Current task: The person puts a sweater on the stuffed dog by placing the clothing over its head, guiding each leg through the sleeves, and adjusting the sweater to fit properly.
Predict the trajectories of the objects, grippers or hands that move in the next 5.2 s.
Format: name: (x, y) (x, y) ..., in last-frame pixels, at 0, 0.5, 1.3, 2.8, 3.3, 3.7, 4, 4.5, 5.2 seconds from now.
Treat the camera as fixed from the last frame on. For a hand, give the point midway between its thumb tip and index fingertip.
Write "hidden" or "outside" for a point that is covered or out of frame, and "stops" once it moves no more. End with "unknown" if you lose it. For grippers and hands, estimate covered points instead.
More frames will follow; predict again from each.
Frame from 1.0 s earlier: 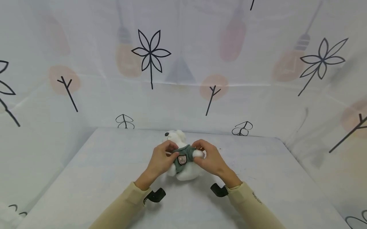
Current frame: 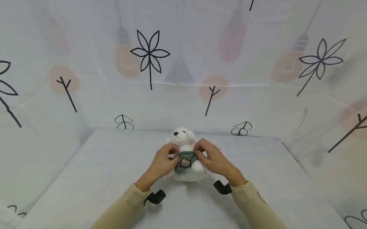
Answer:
right hand: (200, 152) (200, 152) (197, 154) (198, 151) (196, 149) (192, 151) stops

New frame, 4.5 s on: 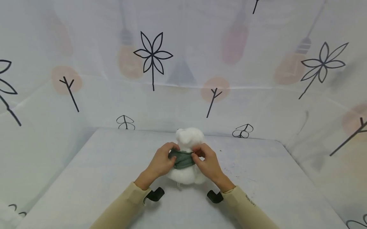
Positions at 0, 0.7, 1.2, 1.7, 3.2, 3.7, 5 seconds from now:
small green sweater: (183, 160) (184, 160) (185, 161) (185, 161) (184, 154) stops
left hand: (182, 155) (183, 155) (184, 157) (183, 154) (185, 163) (190, 165) (185, 162)
right hand: (197, 153) (195, 153) (196, 155) (198, 154) (193, 171) (194, 167) (194, 163)

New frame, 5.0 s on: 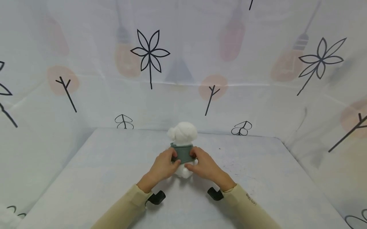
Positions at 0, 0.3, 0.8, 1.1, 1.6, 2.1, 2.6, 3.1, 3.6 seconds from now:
small green sweater: (183, 153) (187, 154) (183, 155) (185, 157) (190, 157) (186, 160) (188, 163) (188, 165) (185, 163)
left hand: (184, 160) (190, 165) (175, 141) (178, 144) (182, 148) (177, 141) (182, 146) (180, 143) (184, 149)
right hand: (193, 161) (200, 156) (193, 157) (196, 156) (200, 151) (190, 152) (196, 148) (198, 146) (200, 143)

